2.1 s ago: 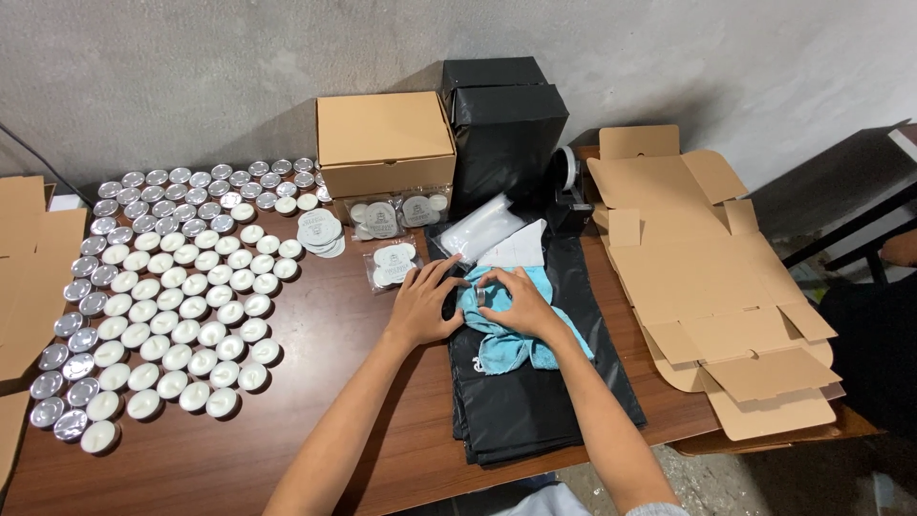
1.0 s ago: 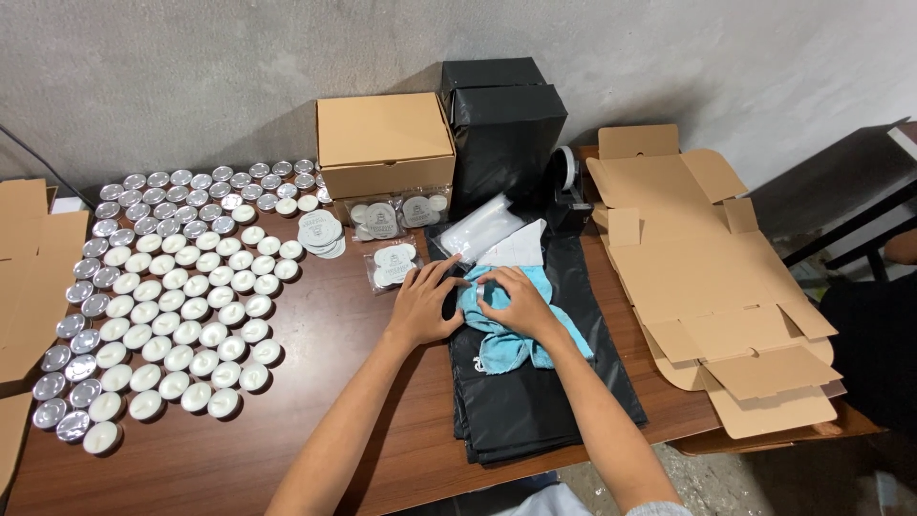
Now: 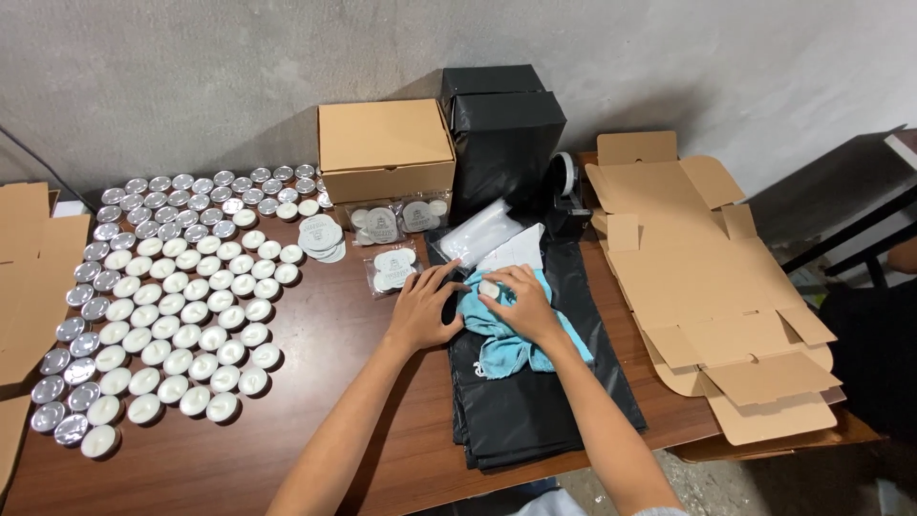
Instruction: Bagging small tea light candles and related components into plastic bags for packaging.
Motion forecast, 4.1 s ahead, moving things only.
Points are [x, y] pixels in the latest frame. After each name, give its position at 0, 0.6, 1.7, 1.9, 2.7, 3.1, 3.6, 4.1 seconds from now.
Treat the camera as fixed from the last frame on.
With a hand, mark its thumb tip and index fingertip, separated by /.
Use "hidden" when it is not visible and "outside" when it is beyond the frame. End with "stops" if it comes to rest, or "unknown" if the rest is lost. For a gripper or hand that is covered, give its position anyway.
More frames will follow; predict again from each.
right hand: [480, 296]/[482, 278] [480, 303]/[475, 286] [488, 308]/[490, 276] [489, 304]/[489, 277] [494, 297]/[482, 288] [478, 315]/[483, 294] [476, 309]/[474, 293] [482, 306]/[485, 287]

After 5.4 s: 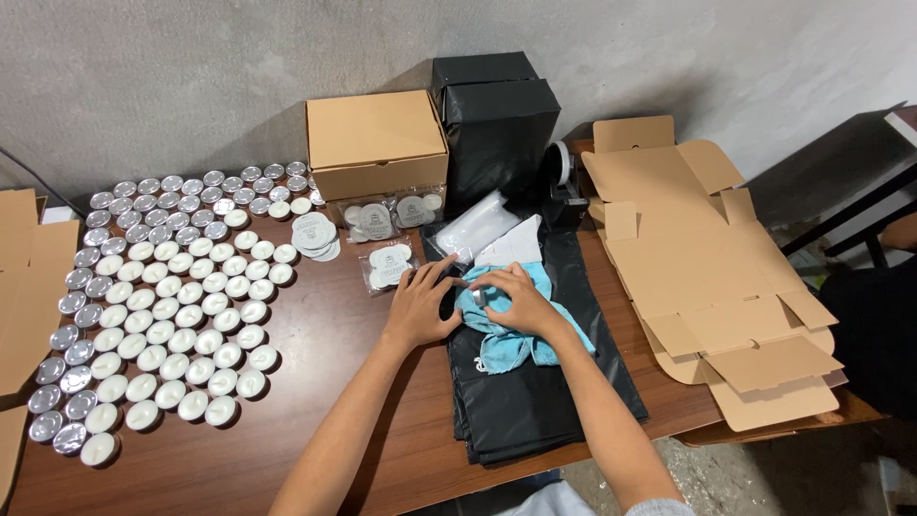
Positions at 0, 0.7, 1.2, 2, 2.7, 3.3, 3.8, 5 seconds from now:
right hand: [484, 310]/[473, 290] [483, 303]/[479, 282] [488, 303]/[484, 281] [480, 310]/[480, 289] [485, 308]/[482, 271] [477, 299]/[475, 280] [482, 311]/[482, 292] [474, 315]/[481, 295]

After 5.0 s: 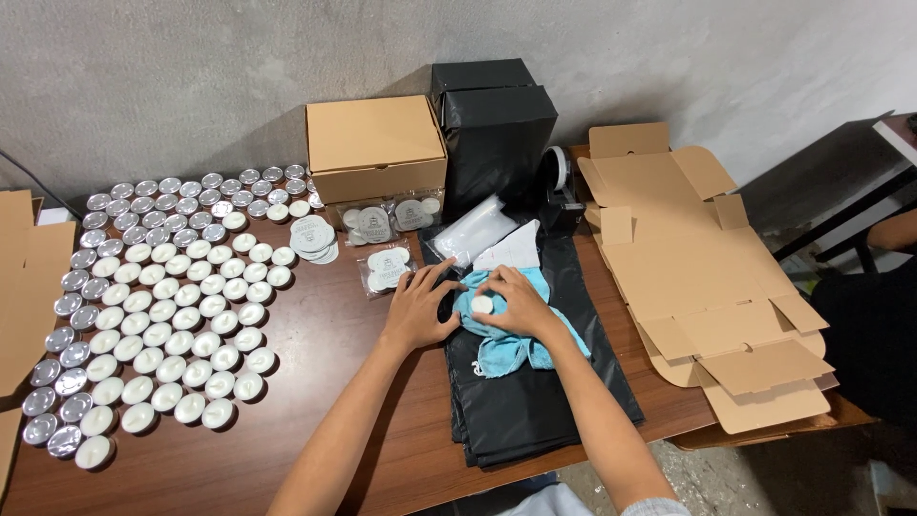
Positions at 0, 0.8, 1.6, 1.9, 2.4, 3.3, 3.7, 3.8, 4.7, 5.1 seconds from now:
small clear plastic bag: hidden hidden [477, 231] [481, 230] [520, 175] [409, 309] [392, 344] [391, 346] [380, 344] [380, 344]
left hand: [457, 314]/[462, 290] [457, 315]/[462, 290] [456, 318]/[459, 266] [456, 315]/[460, 266] [459, 311]/[459, 259] [395, 328]/[391, 318] [354, 347]/[364, 333] [370, 351]/[373, 337] [468, 330]/[460, 302] [468, 330]/[459, 302]
right hand: [472, 318]/[479, 298] [479, 317]/[479, 299] [503, 203]/[502, 214] [515, 191]/[514, 201] [536, 179]/[538, 192] [426, 308]/[428, 295] [416, 383]/[414, 365] [414, 393]/[414, 368] [482, 312]/[479, 289] [485, 309]/[490, 289]

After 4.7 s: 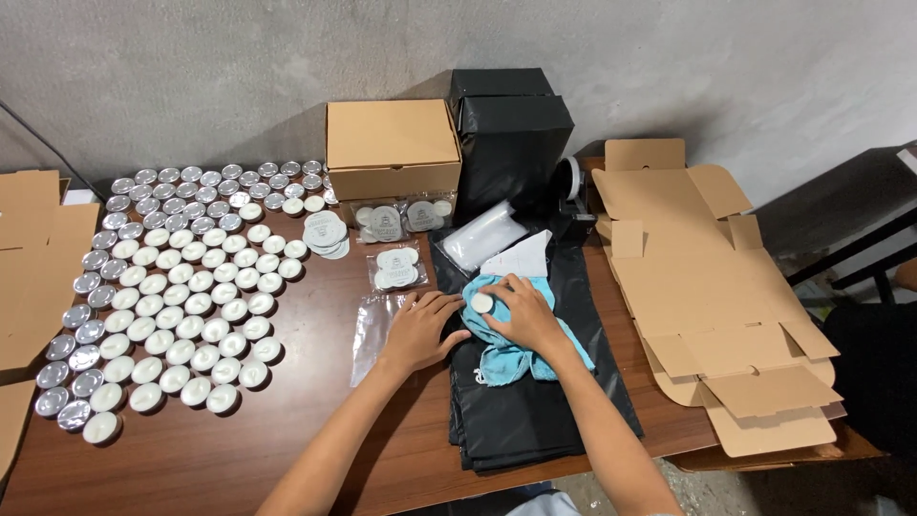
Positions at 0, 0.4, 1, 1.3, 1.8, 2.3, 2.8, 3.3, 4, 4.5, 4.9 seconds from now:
white tea light candle in metal cup: [483, 302] [490, 298] [470, 305] [450, 291] [448, 296] [462, 299] [463, 300] [464, 305] [457, 300] stops
turquoise and white cloth: [519, 318] [519, 318] [519, 318] [519, 318] [512, 313] [499, 318] stops
left hand: [470, 332]/[463, 304] [469, 332]/[462, 304] [472, 314]/[467, 290] [449, 299]/[439, 288] [458, 309]/[446, 282] [472, 309]/[461, 284] [467, 307]/[461, 291] [475, 313]/[465, 291] [464, 307]/[455, 287] [465, 312]/[443, 269] [461, 311]/[441, 269]
right hand: [484, 315]/[483, 292] [488, 312]/[494, 293] [472, 320]/[472, 295] [479, 349]/[482, 315] [508, 286]/[514, 292] [476, 301]/[472, 285] [473, 306]/[467, 288] [478, 301]/[471, 289] [475, 303]/[465, 304] [475, 302]/[470, 294] [477, 304]/[471, 298]

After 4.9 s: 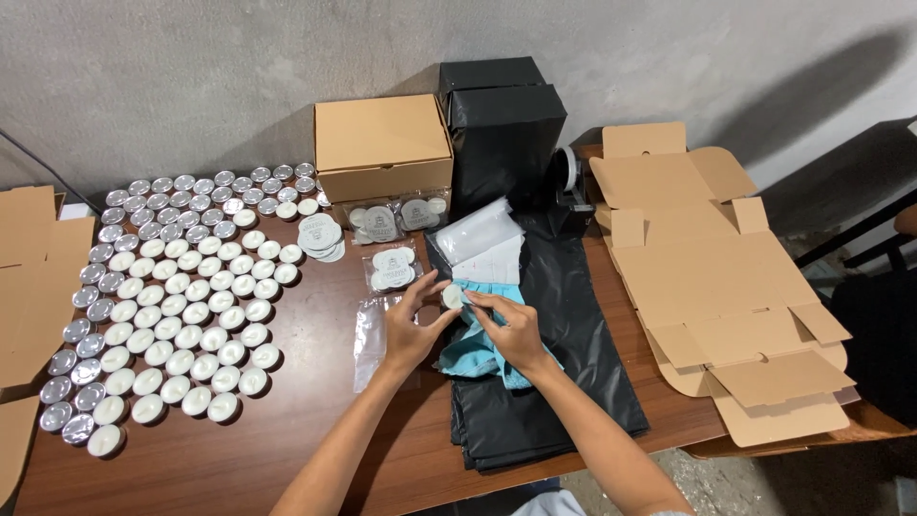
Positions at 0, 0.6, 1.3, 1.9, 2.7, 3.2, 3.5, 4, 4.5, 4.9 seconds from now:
left hand: [457, 309]/[434, 268] [459, 309]/[451, 280] [460, 310]/[452, 280] [457, 311]/[446, 274] [455, 311]/[444, 285] [461, 316]/[454, 285] [458, 315]/[443, 292] [446, 308]/[449, 278] [466, 316]/[458, 288] [458, 315]/[462, 298]
right hand: [472, 303]/[466, 297] [473, 301]/[467, 294] [472, 299]/[468, 293] [470, 302]/[466, 298] [467, 305]/[464, 303] [467, 304]/[465, 302] [467, 305]/[466, 302] [471, 301]/[470, 297] [470, 302]/[468, 294] [461, 315]/[452, 309]

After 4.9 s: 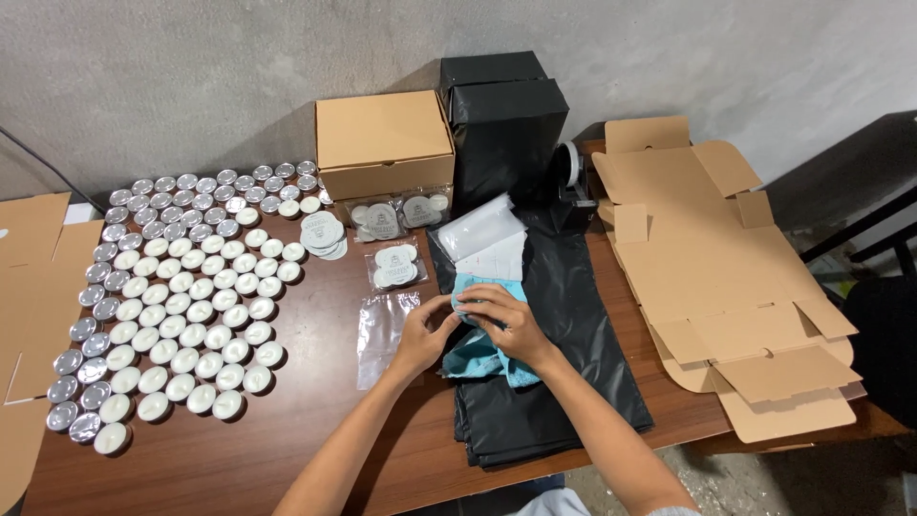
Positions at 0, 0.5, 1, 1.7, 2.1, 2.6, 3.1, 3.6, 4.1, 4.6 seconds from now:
turquoise and white cloth: [489, 317] [490, 318] [487, 323] [486, 318] [483, 319] [482, 319] [482, 319] [487, 319] [511, 314] [516, 308]
right hand: [464, 311]/[455, 305] [460, 320]/[455, 305] [472, 295]/[471, 286] [463, 310]/[451, 303] [470, 293]/[461, 283] [471, 294]/[465, 288] [471, 293]/[456, 294] [474, 295]/[466, 289] [491, 294]/[494, 291] [509, 301]/[494, 284]

